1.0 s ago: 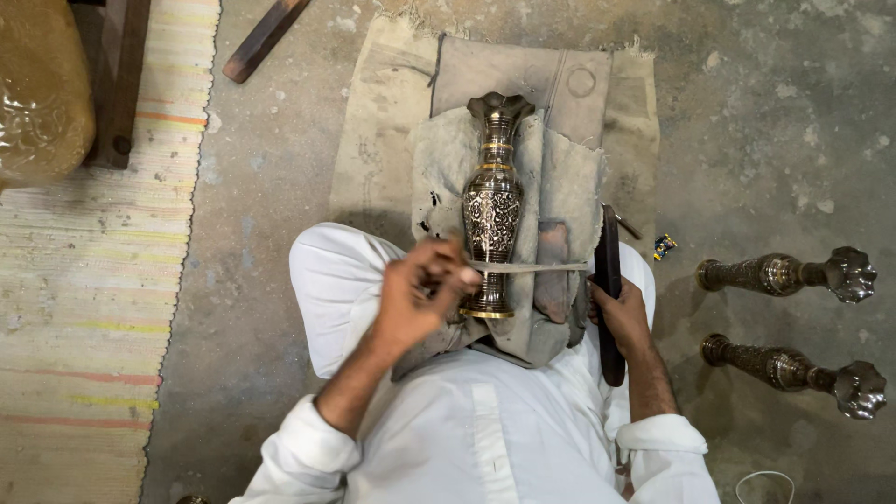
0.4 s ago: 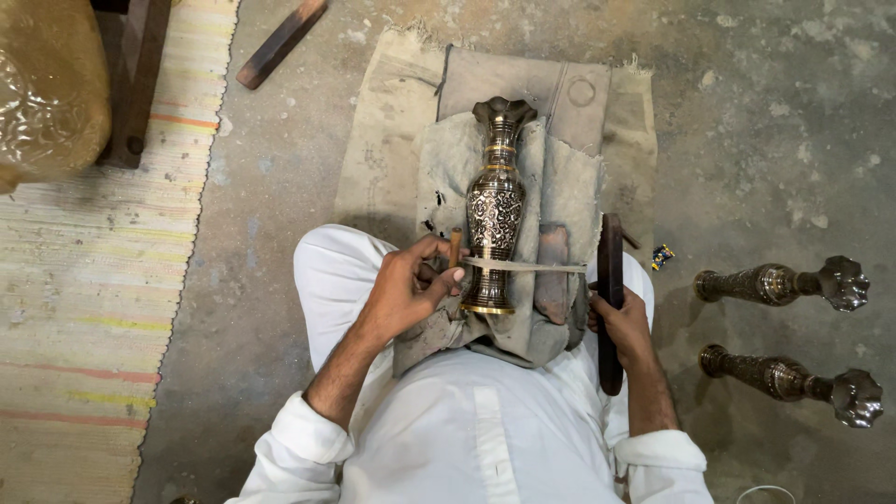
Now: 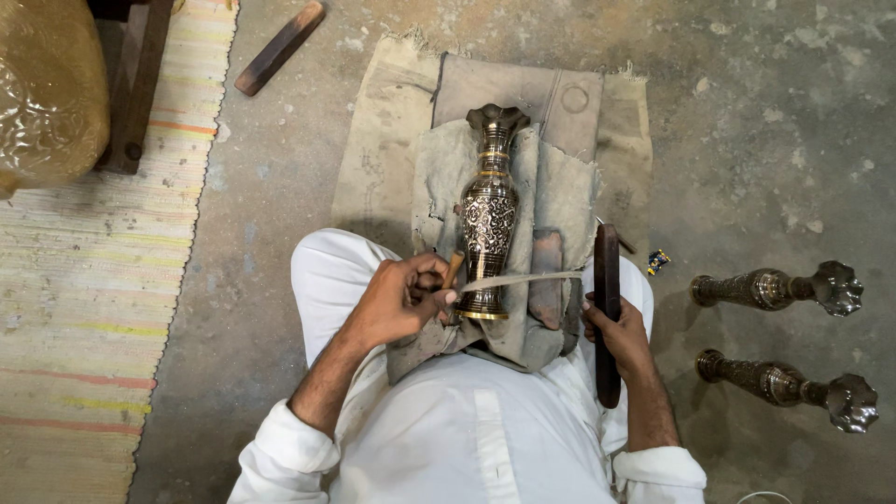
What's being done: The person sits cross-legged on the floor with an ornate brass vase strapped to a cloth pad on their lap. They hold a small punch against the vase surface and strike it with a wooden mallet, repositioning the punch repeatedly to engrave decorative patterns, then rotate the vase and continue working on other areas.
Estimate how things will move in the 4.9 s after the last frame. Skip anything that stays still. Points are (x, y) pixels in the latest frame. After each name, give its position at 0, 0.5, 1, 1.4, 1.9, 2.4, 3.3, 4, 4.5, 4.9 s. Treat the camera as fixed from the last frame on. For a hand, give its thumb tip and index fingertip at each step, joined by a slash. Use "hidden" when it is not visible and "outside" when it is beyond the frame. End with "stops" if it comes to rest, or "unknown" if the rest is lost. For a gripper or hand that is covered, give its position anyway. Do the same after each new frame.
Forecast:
engraved brass vase: (489, 214) (489, 214) (489, 214) (489, 214) (489, 214) (494, 212) (730, 197) (716, 218) stops
engraved brass vase: hidden (211, 480) (211, 480) (211, 480) (211, 480) (211, 480) (211, 480) (211, 480) outside (270, 295)
dark wooden mallet stick: (606, 314) (605, 288) (561, 295) (595, 310) (575, 345) hidden hidden hidden hidden hidden
small wooden-handled punch: (452, 272) (456, 263) (452, 278) (404, 254) (424, 263) (396, 282) (351, 313) hidden hidden hidden
thin grey strap: (519, 277) (518, 267) (502, 297) (503, 314) (493, 309) stops
left hand: (452, 295)/(449, 285) (454, 287)/(453, 274) (454, 304)/(450, 287) (411, 267)/(418, 261) (452, 273)/(433, 277) (474, 309)/(439, 311) (356, 312)/(360, 303) (220, 494)/(210, 473) (138, 495)/(136, 488) (211, 287)/(229, 269)
right hand: (581, 300)/(583, 295) (576, 285)/(581, 275) (534, 312)/(542, 311) (570, 313)/(571, 303) (565, 266)/(567, 244) (495, 162)/(498, 167) (735, 154)/(764, 145) (694, 208)/(740, 224) (643, 251)/(670, 245) (593, 242)/(605, 224)

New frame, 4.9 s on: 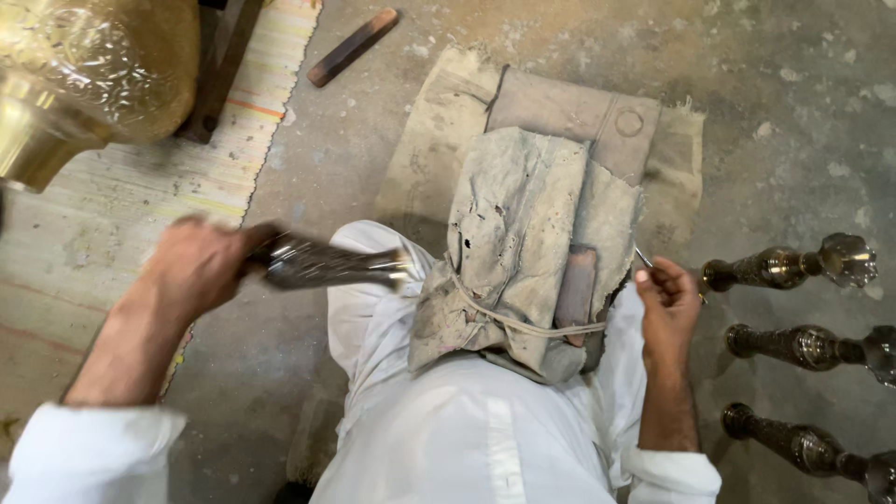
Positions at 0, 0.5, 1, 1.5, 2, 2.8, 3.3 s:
engraved brass vase: (305, 262) (531, 243) (547, 224) (581, 221) (562, 229) (528, 215) (527, 209)
worn grey cloth: (529, 245) (529, 245) (508, 258) (592, 224) (588, 235) (553, 236) (549, 234)
left hand: (248, 254)/(268, 239) (520, 175)/(543, 173) (424, 318)/(417, 329) (518, 238)/(510, 232) (516, 215)/(496, 208) (508, 201)/(495, 201) (510, 207)/(498, 201)
right hand: (638, 270)/(653, 253) (540, 319)/(570, 280) (578, 315)/(588, 312) (521, 337)/(562, 318) (521, 330)/(533, 318) (525, 313)/(532, 308) (521, 324)/(534, 313)

